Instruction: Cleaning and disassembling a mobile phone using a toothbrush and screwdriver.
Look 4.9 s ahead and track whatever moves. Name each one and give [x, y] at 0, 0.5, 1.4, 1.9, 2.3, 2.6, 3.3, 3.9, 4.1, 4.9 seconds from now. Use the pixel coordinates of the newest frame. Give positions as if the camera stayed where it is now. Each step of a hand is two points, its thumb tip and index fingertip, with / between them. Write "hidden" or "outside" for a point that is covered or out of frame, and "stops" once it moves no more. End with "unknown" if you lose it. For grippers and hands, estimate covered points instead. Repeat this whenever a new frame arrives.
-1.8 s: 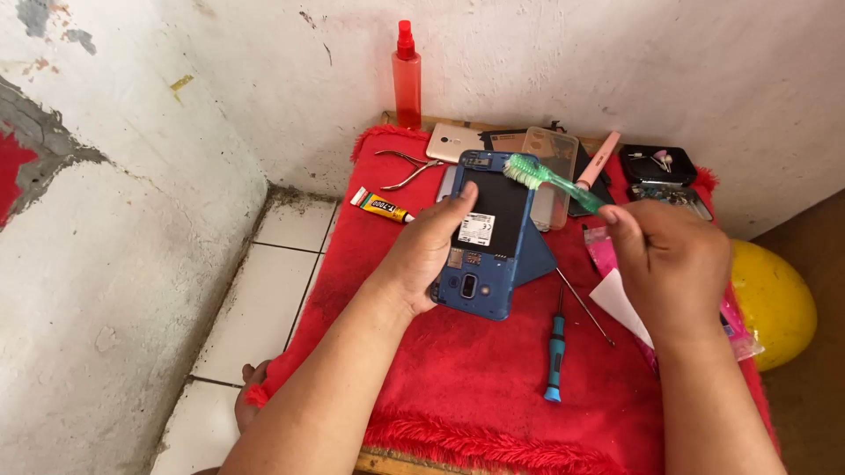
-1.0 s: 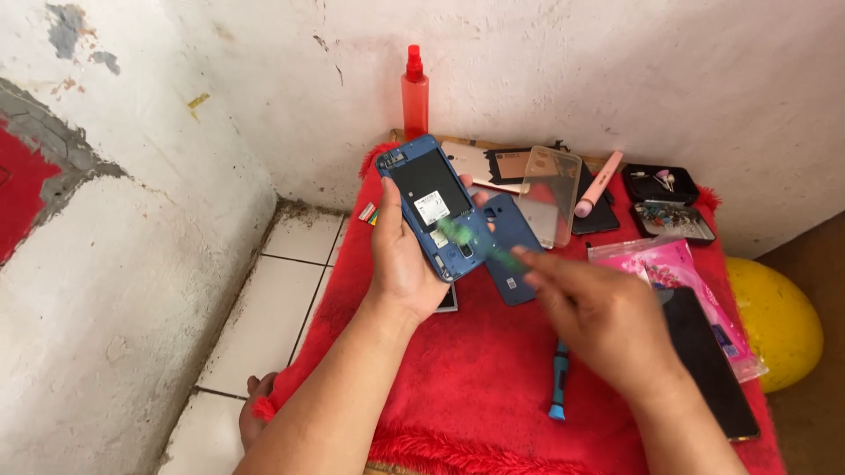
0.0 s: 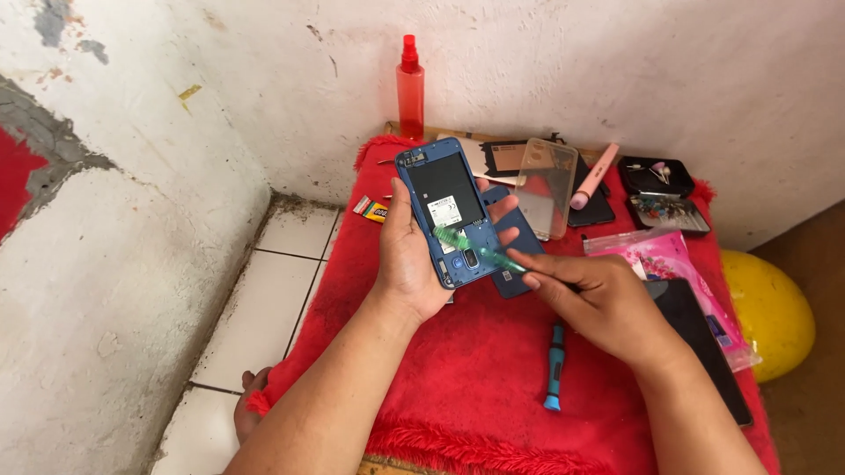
blue phone with open back: [449, 212] [487, 241] [474, 223] [475, 227] [476, 229] [498, 253] [501, 262] [474, 238] [431, 215] [456, 222]
green toothbrush: [499, 260] [545, 211] [607, 183] [566, 199] [602, 176] [573, 210] [541, 223] [509, 257] [489, 283] [515, 249]
left hand: [395, 178]/[476, 175] [454, 189]/[525, 207] [432, 174]/[508, 177] [438, 177]/[513, 184] [439, 180]/[510, 184] [466, 200]/[535, 208] [481, 217]/[534, 239] [371, 191]/[481, 182] [333, 185]/[432, 160] [414, 179]/[470, 171]
right hand: [530, 284]/[515, 256] [573, 241]/[570, 214] [632, 212]/[621, 229] [587, 232]/[589, 232] [623, 221]/[618, 225] [609, 216]/[620, 257] [570, 229]/[581, 259] [538, 254]/[556, 282] [519, 275]/[540, 302] [544, 252]/[559, 287]

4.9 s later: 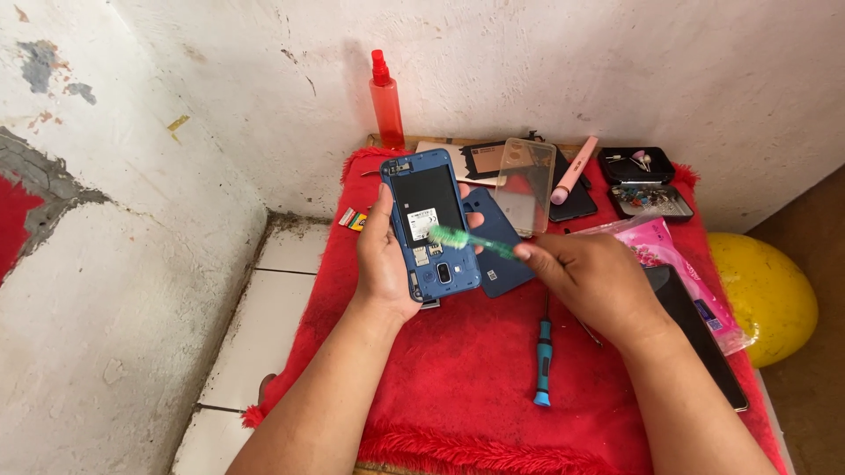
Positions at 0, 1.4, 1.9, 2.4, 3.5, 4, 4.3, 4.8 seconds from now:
blue phone with open back: [430, 224] [434, 228] [433, 274] [424, 356] [430, 356] [414, 360] [430, 251] [427, 264]
green toothbrush: [491, 245] [479, 216] [549, 211] [469, 319] stops
teal and black screwdriver: [544, 356] [544, 356] [544, 356] [544, 356] [570, 333] [573, 297] [560, 254] [517, 216]
left hand: [385, 186]/[441, 173] [387, 188]/[448, 176] [439, 229]/[452, 241] [419, 289]/[418, 256] [445, 370]/[426, 300] [433, 377]/[422, 337] [437, 242]/[436, 234] [428, 245]/[440, 217]
right hand: [521, 246]/[541, 279] [538, 240]/[555, 252] [558, 251]/[579, 245] [539, 261]/[547, 260] [555, 271]/[564, 297] [564, 219]/[551, 211] [591, 218]/[573, 164] [526, 247]/[556, 281]

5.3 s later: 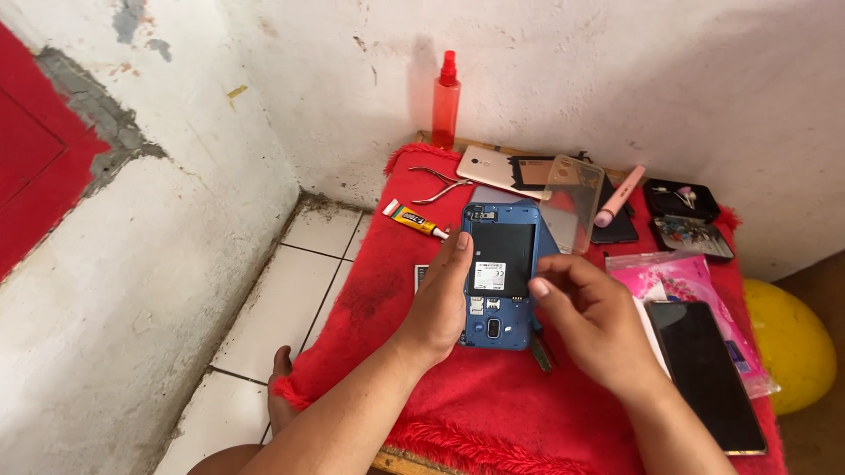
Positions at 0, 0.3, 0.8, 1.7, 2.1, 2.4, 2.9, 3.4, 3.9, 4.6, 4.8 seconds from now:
blue phone with open back: [498, 276] [521, 281] [534, 247] [551, 259] [548, 268] [538, 284] [537, 276] [526, 265] [537, 247] [550, 290] [551, 290]
left hand: [461, 233]/[488, 222] [500, 243]/[506, 257] [476, 245]/[492, 238] [514, 258]/[512, 249] [505, 256]/[502, 246] [522, 269]/[519, 249] [513, 258]/[508, 236] [501, 252]/[495, 231] [505, 262]/[506, 260] [532, 277]/[534, 266] [536, 276]/[533, 265]
right hand: [537, 285]/[532, 275] [553, 280]/[548, 268] [565, 275]/[569, 273] [598, 253]/[586, 237] [598, 262]/[589, 250] [565, 280]/[571, 256] [571, 262]/[573, 252] [521, 302]/[533, 269] [544, 274]/[552, 260] [577, 261]/[574, 244] [578, 262]/[575, 247]

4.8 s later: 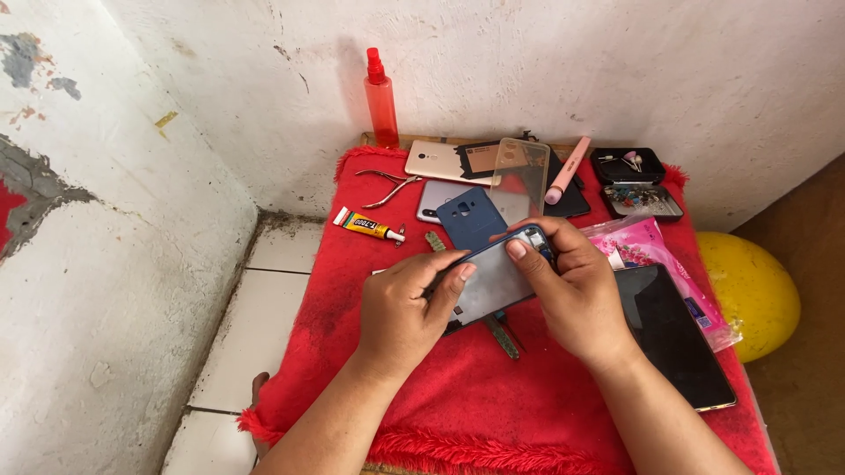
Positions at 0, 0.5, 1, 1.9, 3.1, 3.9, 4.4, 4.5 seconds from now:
blue phone with open back: [487, 278] [477, 268] [480, 268] [466, 238] [506, 246] [523, 221] [515, 221] [479, 187]
left hand: [469, 266]/[468, 256] [454, 261]/[437, 240] [450, 265]/[438, 249] [462, 222]/[426, 179] [498, 236]/[488, 196] [496, 233]/[516, 224] [489, 233]/[507, 225] [454, 207]/[462, 211]
right hand: [516, 244]/[511, 230] [496, 259]/[504, 236] [511, 255]/[509, 237] [500, 257]/[494, 235] [521, 236]/[517, 216] [520, 257]/[532, 266] [516, 256]/[517, 258] [553, 215]/[556, 205]

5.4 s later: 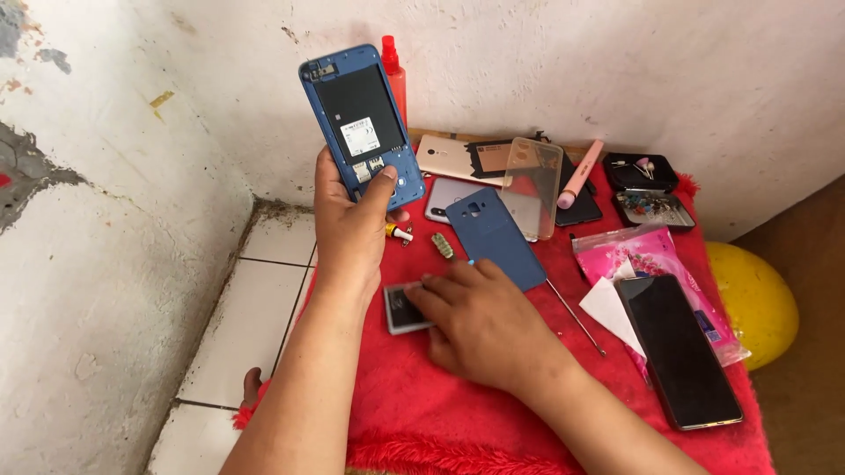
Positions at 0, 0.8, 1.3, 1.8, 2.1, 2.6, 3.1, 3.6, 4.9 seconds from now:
blue phone with open back: [360, 129] [489, 200] [508, 233] [498, 220] [501, 243] [505, 239] [472, 223] [457, 218] [438, 206]
black and silver Samsung battery: [412, 306] [575, 215] [603, 212] [601, 212] [571, 226] [541, 242] [507, 222] [486, 223] [442, 204]
left hand: [396, 168]/[356, 134] [435, 182]/[502, 192] [458, 196]/[520, 213] [476, 246]/[481, 220] [479, 229]/[485, 235] [512, 243]/[499, 219] [475, 218]/[450, 203] [490, 215]/[517, 211] [460, 202]/[468, 186]
right hand: [429, 327]/[412, 295] [559, 237]/[583, 188] [621, 217]/[606, 192] [586, 230]/[594, 216] [562, 238]/[575, 196] [535, 252]/[565, 204] [491, 276]/[505, 224] [503, 262]/[487, 244] unknown

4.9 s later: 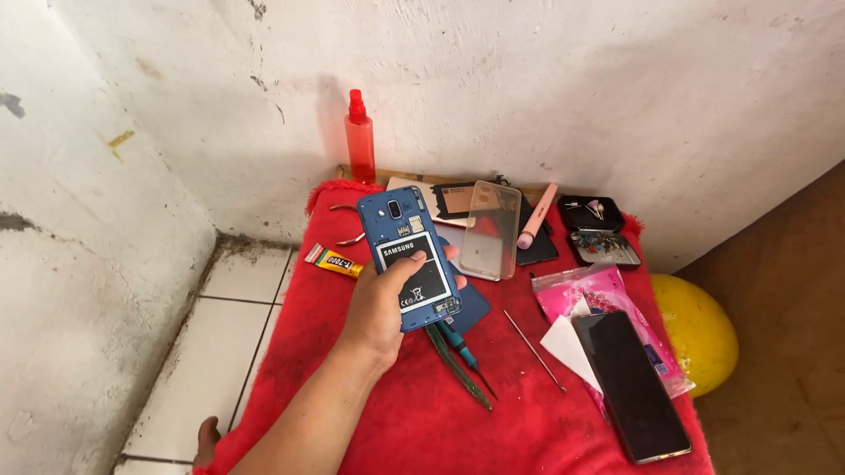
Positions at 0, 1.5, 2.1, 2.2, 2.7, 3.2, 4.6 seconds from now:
blue phone with open back: [409, 257] [411, 258] [345, 229] [331, 224] [322, 226] [440, 284] [467, 302]
black and silver Samsung battery: [413, 272] [414, 274] [355, 241] [344, 237] [334, 239] [442, 300] [468, 320]
clear phone case: [490, 230] [482, 291] stops
thin metal pry tool: [533, 350] [533, 350] [515, 333] [518, 335] [507, 381] [494, 271] [495, 296]
left hand: [430, 255]/[437, 238] [398, 252]/[424, 226] [347, 230]/[338, 190] [338, 229]/[323, 183] [325, 227]/[315, 187] [437, 276]/[437, 224] [468, 284]/[470, 273]

